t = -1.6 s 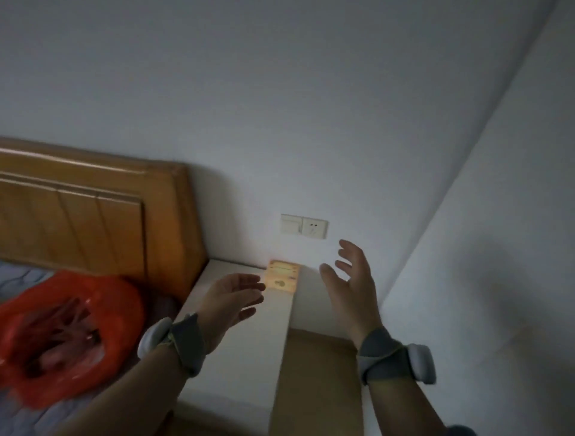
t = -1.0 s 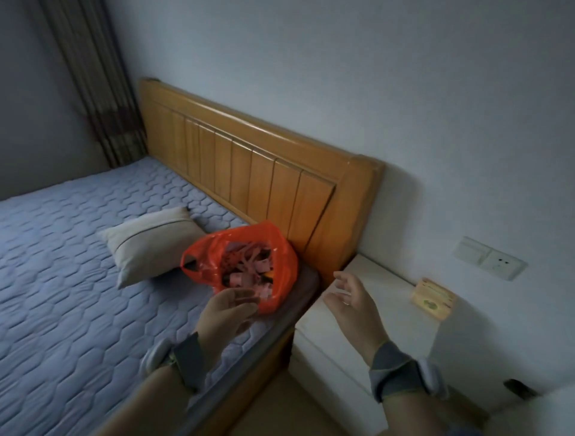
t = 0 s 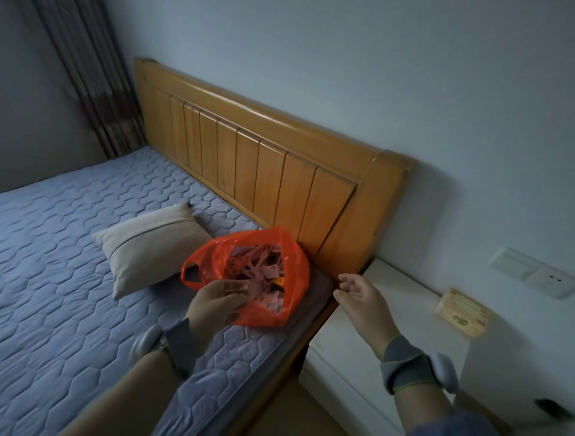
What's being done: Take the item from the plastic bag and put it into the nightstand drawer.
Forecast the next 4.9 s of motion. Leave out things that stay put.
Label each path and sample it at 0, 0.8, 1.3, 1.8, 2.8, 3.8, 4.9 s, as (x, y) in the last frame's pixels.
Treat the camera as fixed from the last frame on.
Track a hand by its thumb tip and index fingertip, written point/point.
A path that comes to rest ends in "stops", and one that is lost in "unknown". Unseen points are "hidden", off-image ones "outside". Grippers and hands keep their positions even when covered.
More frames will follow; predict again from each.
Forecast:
water bottle with green cap: hidden hidden hidden hidden (242, 283) (250, 285) (209, 288)
white patterned snack packet: hidden hidden hidden (295, 301) (295, 301) (278, 307) (250, 328)
left hand: (244, 299)/(247, 288) (317, 282)/(322, 277) (320, 320)/(326, 317) (256, 306)/(263, 304) (242, 291)/(246, 282) (244, 295)/(244, 285) (216, 308)/(217, 286)
right hand: (335, 288)/(336, 273) (372, 305)/(373, 298) (342, 339)/(347, 333) (269, 349)/(274, 341) (259, 303)/(262, 295) (274, 305)/(275, 308) (234, 325)/(243, 333)

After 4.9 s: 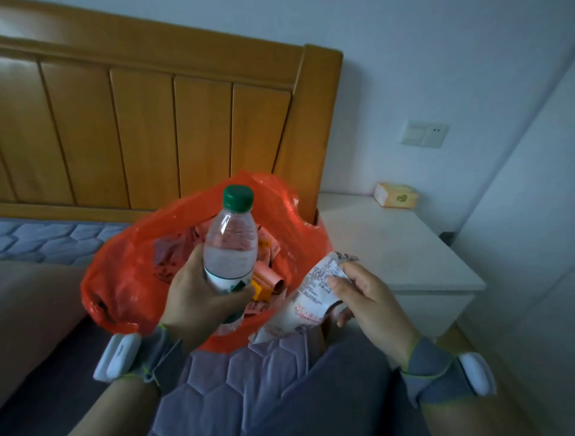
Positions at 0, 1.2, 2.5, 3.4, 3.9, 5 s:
water bottle with green cap: (229, 261) (366, 209) (331, 171) stops
white patterned snack packet: (307, 298) (437, 250) (365, 224) (337, 213) stops
left hand: (255, 295)/(235, 254) (376, 233)/(357, 213) (341, 195)/(316, 194) (311, 213)/(307, 209) (288, 233)/(286, 228) (233, 295)/(228, 286)
right hand: (327, 277)/(335, 288) (459, 229)/(452, 238) (388, 220)/(378, 236) (359, 213)/(370, 210) (334, 237)/(331, 225) (278, 273)/(276, 255)

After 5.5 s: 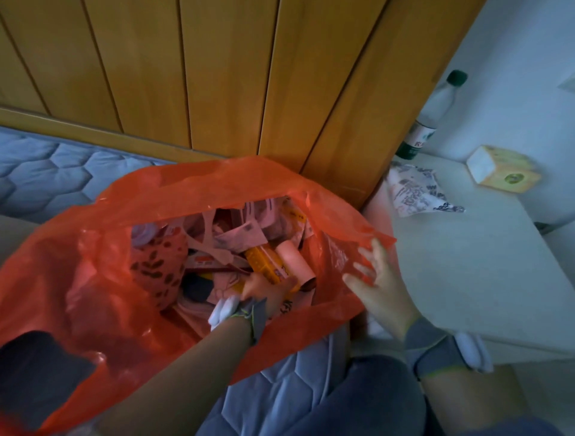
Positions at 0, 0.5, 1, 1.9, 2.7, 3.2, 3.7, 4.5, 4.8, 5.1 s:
red plastic bag: (184, 274) (199, 272) stops
yellow juice box: (268, 265) (258, 279) (217, 281) (245, 298) (422, 342) (484, 319) (474, 182) (423, 152) (423, 139) (423, 139)
white paper roll: (296, 263) (296, 263) (293, 261) (324, 305) outside outside outside (526, 214) outside outside
left hand: (295, 274)/(271, 277) (258, 280)/(253, 285) (210, 283)/(209, 278) (246, 305)/(228, 282) (537, 409)/(527, 351) outside (551, 170)/(537, 151) (462, 127)/(470, 127) (510, 149)/(515, 135) outside
right hand: (343, 274)/(367, 233) (335, 272)/(339, 243) (295, 272)/(301, 257) (332, 317)/(341, 301) outside outside outside (533, 219)/(546, 213) outside outside

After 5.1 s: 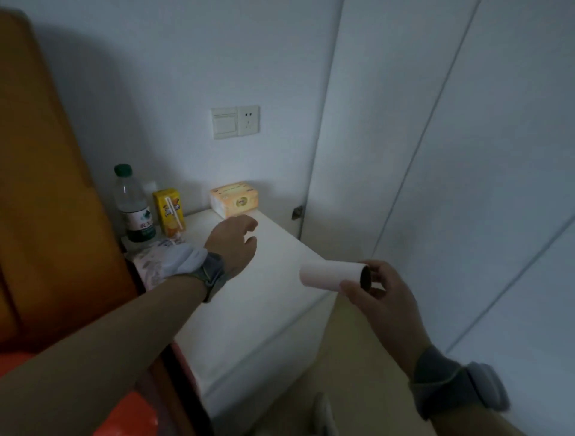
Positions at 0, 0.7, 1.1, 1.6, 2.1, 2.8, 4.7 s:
white paper roll: (335, 275) (437, 429) (366, 389) (348, 385) (340, 388) (344, 390) outside
lower white nightstand drawer: (279, 378) (279, 378) (279, 378) (280, 385) (279, 387) (293, 406) (314, 431)
left hand: (252, 235)/(254, 222) (307, 390)/(306, 369) (288, 394)/(282, 380) (277, 408)/(266, 387) (271, 420)/(260, 386) (284, 425)/(279, 412) outside
right hand: (344, 283)/(357, 266) (438, 426)/(453, 409) (367, 390)/(377, 382) (352, 389)/(360, 386) (344, 389)/(353, 387) (346, 390)/(356, 389) (333, 407)/(344, 400)

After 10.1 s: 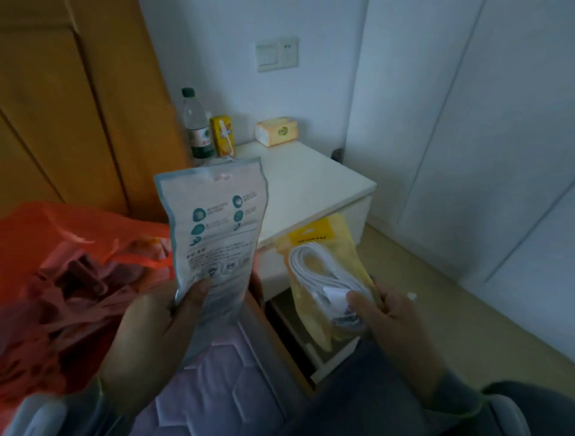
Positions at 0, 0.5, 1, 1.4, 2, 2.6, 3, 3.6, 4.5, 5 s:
KF94 mask packet: (216, 247) (352, 245) (353, 254) (370, 277) (369, 307) (360, 312) (352, 294) stops
white cable in yellow pouch: (325, 280) (407, 278) (400, 263) (431, 269) (434, 280) (404, 276) (380, 280) (334, 301) (310, 302) hidden
left hand: (206, 291)/(195, 299) (322, 261)/(318, 279) (335, 273)/(329, 280) (350, 301)/(348, 303) (360, 335)/(353, 331) (342, 337)/(340, 341) (335, 305)/(340, 307) (295, 311)/(294, 308) (312, 306)/(306, 303) unknown
right hand: (347, 293)/(350, 303) (415, 290)/(410, 297) (404, 270)/(405, 279) (432, 278)/(431, 289) (437, 289)/(438, 299) (410, 283)/(411, 290) (388, 283)/(389, 290) (344, 305)/(344, 311) (342, 316)/(341, 309) (350, 320)/(349, 311)

